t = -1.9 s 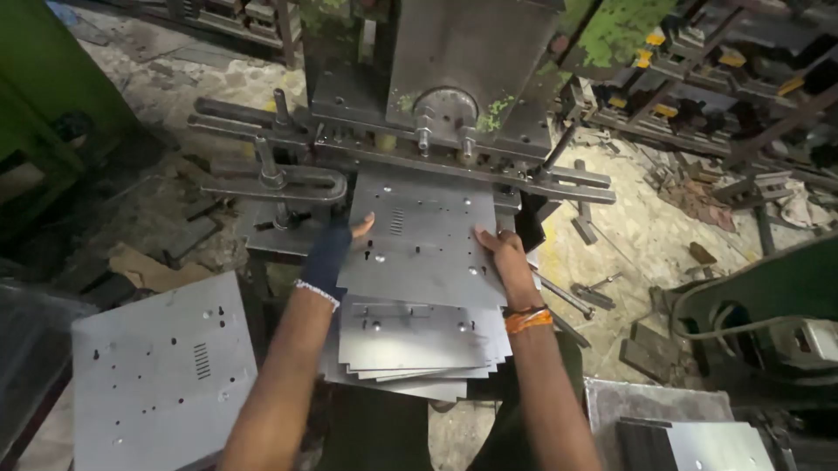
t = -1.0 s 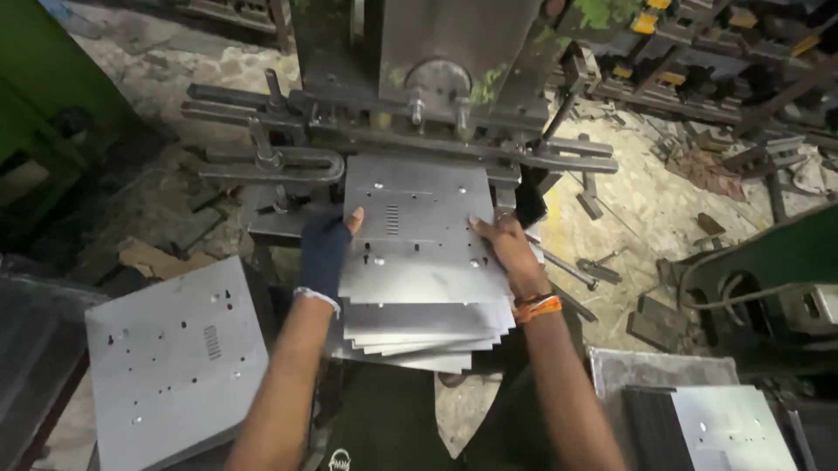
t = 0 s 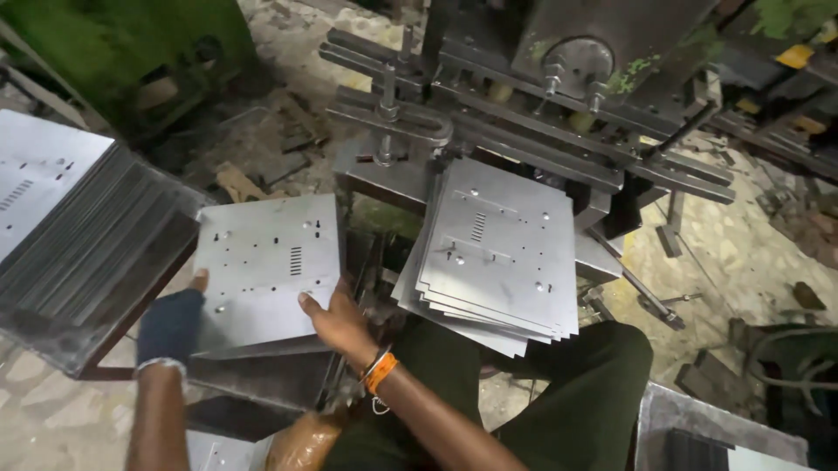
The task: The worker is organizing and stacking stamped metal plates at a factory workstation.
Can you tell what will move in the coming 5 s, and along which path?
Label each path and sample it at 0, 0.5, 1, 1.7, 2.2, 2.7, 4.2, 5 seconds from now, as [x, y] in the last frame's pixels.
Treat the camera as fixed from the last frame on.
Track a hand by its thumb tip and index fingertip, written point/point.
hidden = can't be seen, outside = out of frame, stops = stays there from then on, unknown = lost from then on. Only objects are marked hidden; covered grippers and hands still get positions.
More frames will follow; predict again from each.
stamped metal plate: [268, 268] [463, 245] [533, 205] [524, 193] [528, 190] [529, 191] [523, 194] [519, 205]
left hand: [204, 273]/[198, 292] [394, 261]/[394, 241] [483, 198]/[470, 192] [468, 172]/[456, 181] [473, 167]/[468, 173] [471, 165]/[465, 174] [485, 162]/[465, 143] [477, 174]/[469, 173]
right hand: [302, 292]/[325, 270] [505, 271]/[506, 258] [582, 233]/[580, 246] [577, 211]/[585, 230] [577, 207]/[580, 223] [583, 204]/[582, 214] [587, 202]/[584, 205] [588, 212]/[591, 218]

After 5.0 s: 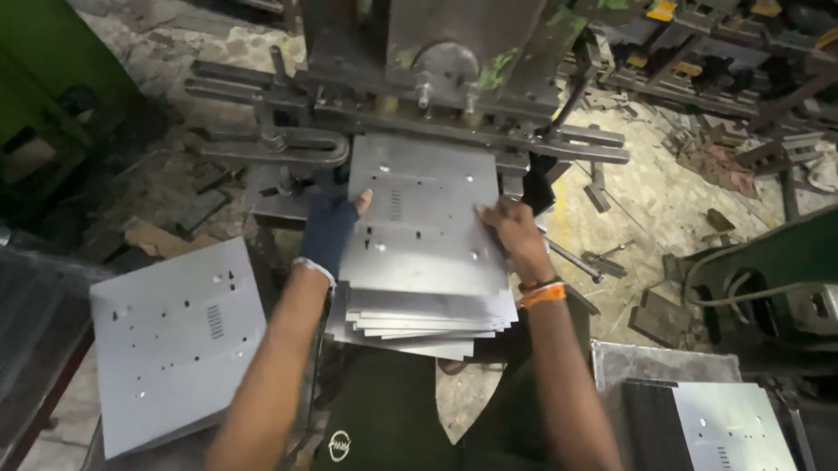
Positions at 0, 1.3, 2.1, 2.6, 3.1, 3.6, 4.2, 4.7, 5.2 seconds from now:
stamped metal plate: [423, 212] [424, 299] stops
stamped metal plate: [181, 338] [181, 339] [184, 343] [229, 307] [413, 282] [439, 210] [424, 197] [423, 205] [401, 269]
left hand: [369, 194]/[363, 193] [132, 366]/[115, 397] [138, 370]/[122, 404] [152, 351]/[154, 350] [350, 312]/[348, 291] [387, 223]/[380, 215] [363, 195]/[362, 199] [359, 201]/[358, 199] [353, 251]/[381, 249]
right hand: [486, 205]/[492, 209] [237, 375]/[255, 335] [227, 377]/[259, 339] [313, 361]/[314, 325] [471, 301]/[470, 287] [498, 229]/[494, 218] [482, 204]/[494, 203] [482, 212]/[495, 211] [438, 237]/[435, 192]

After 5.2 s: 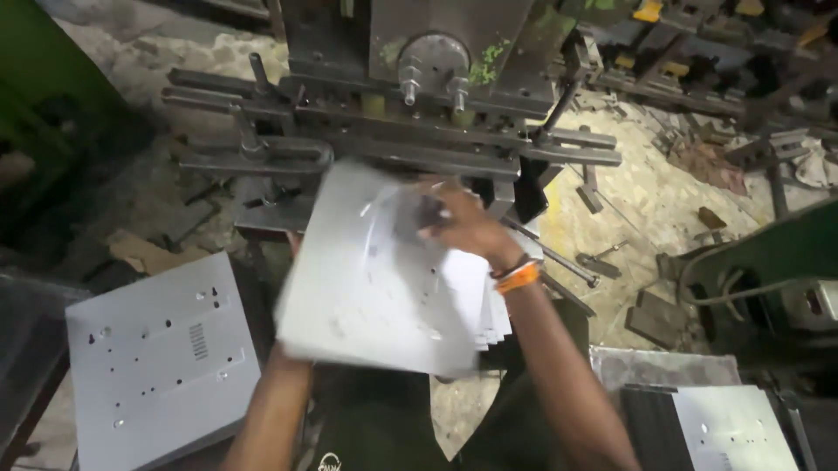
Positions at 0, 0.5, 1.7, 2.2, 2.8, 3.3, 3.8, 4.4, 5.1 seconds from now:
stamped metal plate: [382, 272] [413, 242] [399, 204] [413, 283] stops
stamped metal plate: [162, 357] [162, 357] [162, 357] [162, 357] [161, 359] [356, 292] [416, 215] [410, 210] [394, 275]
left hand: [331, 255]/[362, 252] [375, 256]/[381, 239] [347, 186]/[343, 186] [208, 298]/[203, 282] [88, 392]/[86, 419] [297, 319]/[292, 285] [358, 204]/[356, 205] [348, 202]/[347, 207] [369, 277]/[360, 236]
right hand: [419, 238]/[415, 192] [458, 239]/[470, 220] [470, 198]/[473, 191] [306, 304]/[301, 283] [216, 387]/[238, 347] [416, 298]/[436, 269] [472, 213]/[471, 216] [465, 208]/[468, 203] [413, 244]/[409, 192]

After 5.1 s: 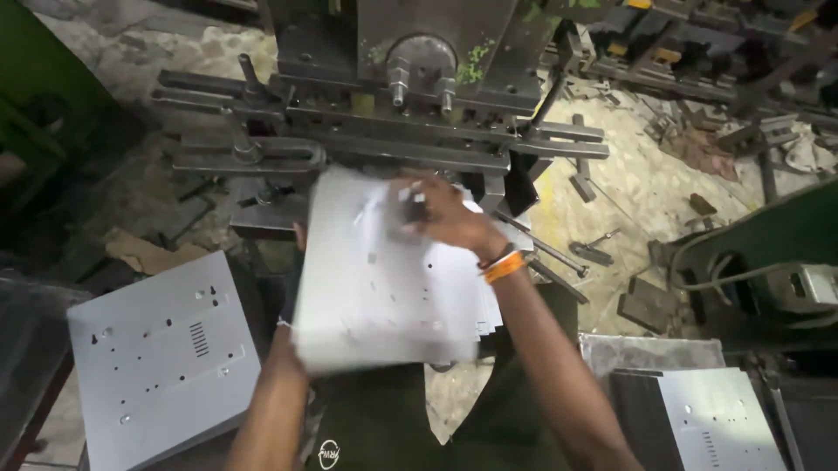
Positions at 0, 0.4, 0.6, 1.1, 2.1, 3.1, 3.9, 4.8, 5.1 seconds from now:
stamped metal plate: [386, 268] [415, 263] [415, 227] [404, 203] [391, 283] stops
stamped metal plate: [164, 356] [164, 356] [164, 356] [164, 356] [164, 356] [144, 358] [410, 236] [400, 202] [400, 197]
left hand: [360, 270]/[351, 230] [374, 257]/[379, 239] [368, 214]/[373, 205] [351, 181]/[329, 171] [244, 241]/[233, 225] [73, 381]/[91, 386] [356, 240]/[357, 241] [341, 185]/[328, 199] [339, 183]/[334, 185]
right hand: [405, 237]/[399, 184] [430, 237]/[457, 193] [477, 220]/[477, 215] [463, 196]/[461, 195] [399, 227]/[392, 205] [198, 374]/[204, 355] [470, 240]/[466, 229] [456, 191]/[465, 186] [447, 187]/[461, 180]

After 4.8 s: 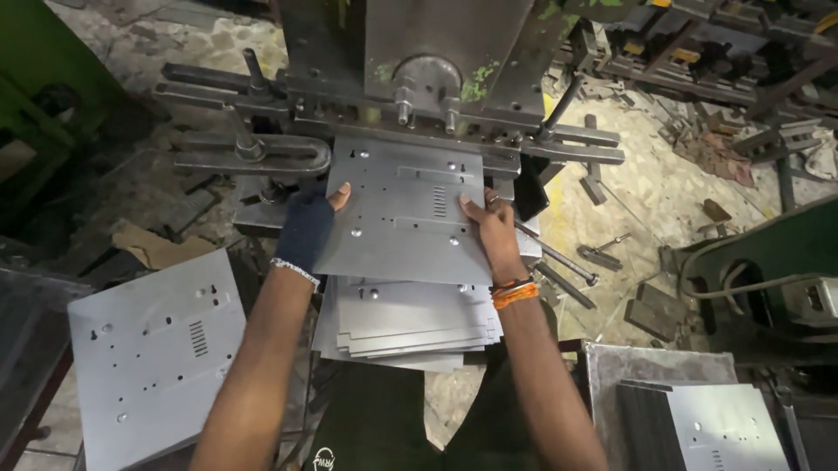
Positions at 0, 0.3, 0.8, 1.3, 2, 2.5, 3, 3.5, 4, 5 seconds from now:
stamped metal plate: [409, 207] [408, 203] [399, 289] [424, 211] [413, 211] [402, 227] [399, 296] stops
stamped metal plate: [161, 355] [161, 355] [161, 355] [161, 355] [161, 355] [161, 355] [171, 349] [173, 339] [303, 302] [417, 204]
left hand: [349, 189]/[336, 203] [347, 187]/[342, 188] [297, 229]/[375, 232] [372, 193]/[372, 204] [357, 181]/[344, 171] [344, 201]/[332, 219] [105, 382]/[54, 392] [104, 381]/[102, 382] [239, 326]/[224, 305] [363, 195]/[360, 185]
right hand: [466, 198]/[475, 193] [457, 195]/[472, 187] [391, 258]/[381, 193] [483, 210]/[483, 211] [472, 205]/[470, 206] [474, 215]/[488, 199] [237, 358]/[261, 313] [234, 370]/[243, 332] [391, 367]/[398, 318] [477, 200]/[478, 198]

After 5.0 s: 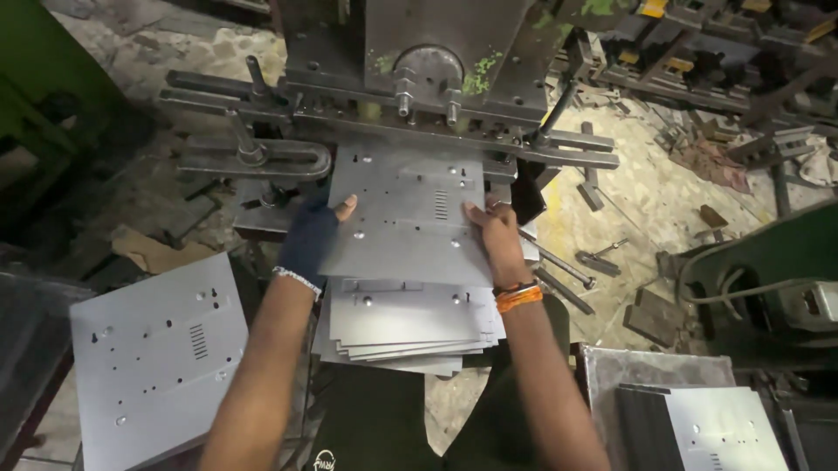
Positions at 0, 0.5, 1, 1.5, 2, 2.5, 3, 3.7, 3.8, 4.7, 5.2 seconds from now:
stamped metal plate: [410, 209] [403, 208] [401, 204] [380, 324] [415, 249] [407, 216] [402, 215] [392, 268] [392, 268] [392, 268] hidden
stamped metal plate: [162, 357] [162, 357] [162, 357] [162, 357] [162, 357] [162, 357] [162, 357] [162, 357] [162, 357] [168, 356] [395, 272]
left hand: [356, 201]/[353, 192] [344, 199]/[340, 203] [340, 195]/[346, 201] [329, 273]/[365, 267] [358, 260]/[369, 255] [343, 200]/[343, 207] [341, 200]/[342, 205] [276, 240]/[267, 229] [228, 267]/[219, 258] [102, 396]/[103, 416] [332, 296]/[334, 279]
right hand: [468, 204]/[469, 203] [459, 204]/[457, 197] [456, 209]/[458, 203] [379, 267]/[371, 202] [491, 234]/[489, 245] [467, 214]/[467, 213] [459, 214]/[454, 210] [468, 223]/[493, 204] [439, 228]/[457, 201] [225, 392]/[238, 349] [464, 293]/[475, 272]

